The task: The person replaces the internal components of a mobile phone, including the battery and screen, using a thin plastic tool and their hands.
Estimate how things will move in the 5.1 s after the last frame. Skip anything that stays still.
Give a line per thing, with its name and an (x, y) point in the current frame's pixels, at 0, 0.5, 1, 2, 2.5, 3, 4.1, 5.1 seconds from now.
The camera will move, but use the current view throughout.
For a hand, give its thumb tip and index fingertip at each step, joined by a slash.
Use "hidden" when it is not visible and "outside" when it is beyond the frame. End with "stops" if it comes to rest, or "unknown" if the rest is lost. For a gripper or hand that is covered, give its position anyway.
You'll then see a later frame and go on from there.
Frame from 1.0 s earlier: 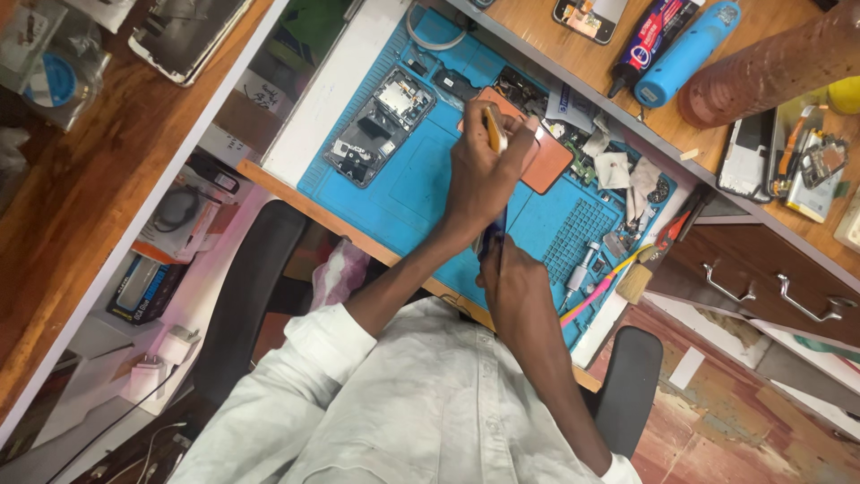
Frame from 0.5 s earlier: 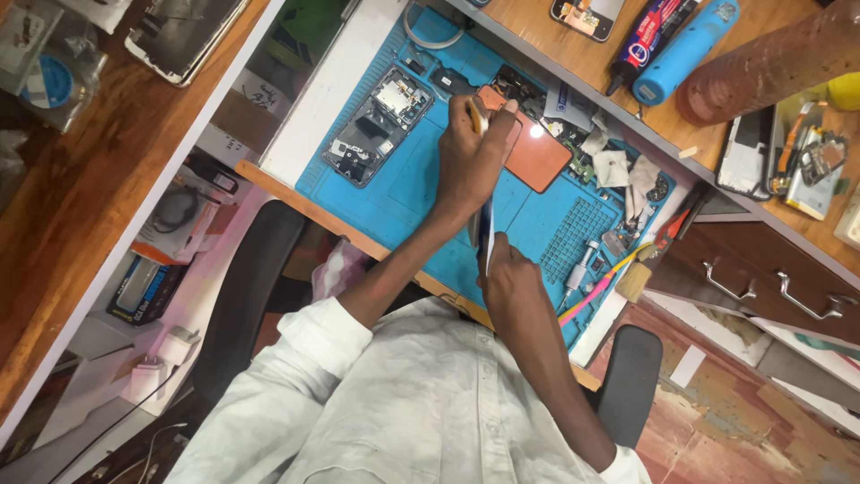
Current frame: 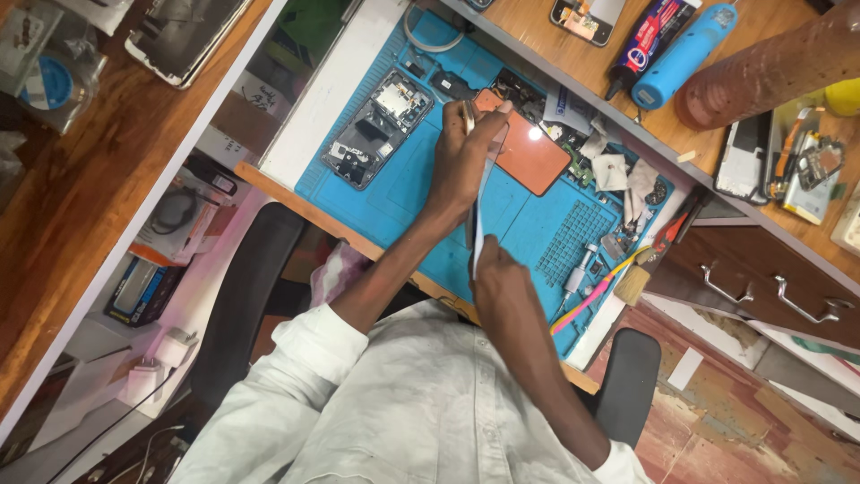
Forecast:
thin gold-edged phone panel: (469, 132) (459, 132) (473, 139) (475, 149) (474, 152) (478, 157) (487, 160) (485, 160)
thin plastic film with dark blue and white end: (478, 226) (468, 225) (473, 222) (478, 226) (474, 226) (476, 233) (474, 244) (487, 248)
left hand: (502, 111)/(483, 118) (489, 119)/(480, 120) (510, 124)/(488, 128) (513, 142)/(495, 135) (516, 145)/(498, 135) (519, 157)/(500, 137) (533, 165)/(503, 138) (527, 154)/(493, 125)
right hand: (481, 273)/(485, 262) (481, 281)/(477, 272) (485, 285)/(481, 263) (476, 271)/(481, 277) (464, 277)/(466, 274) (464, 266)/(478, 281) (455, 284)/(468, 305) (502, 294)/(505, 275)

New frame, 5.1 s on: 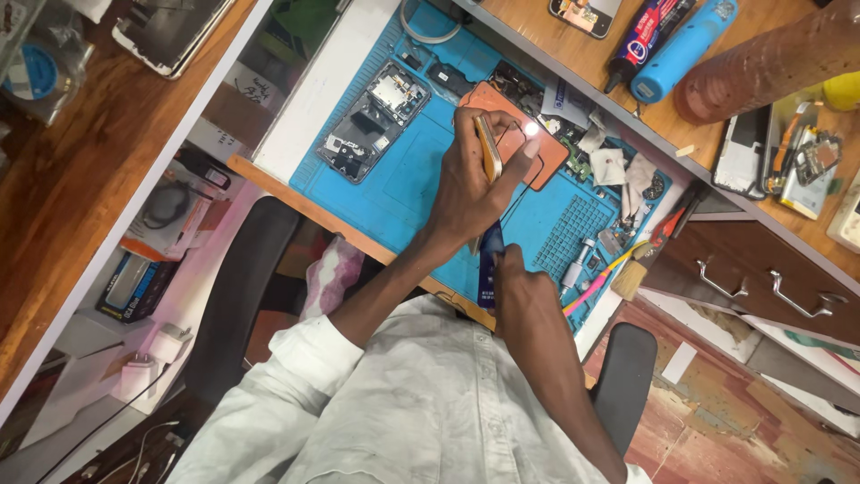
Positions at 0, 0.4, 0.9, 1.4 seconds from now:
thin gold-edged phone panel: (489, 155) (492, 155) (484, 150) (458, 145)
thin plastic film with dark blue and white end: (490, 245) (486, 246) (482, 243) (473, 220)
left hand: (533, 149)/(498, 119) (533, 150)/(501, 127) (526, 142)/(499, 117) (497, 140)/(478, 125)
right hand: (505, 291)/(509, 272) (502, 273)/(502, 257) (501, 275)/(499, 261) (489, 272)/(488, 258)

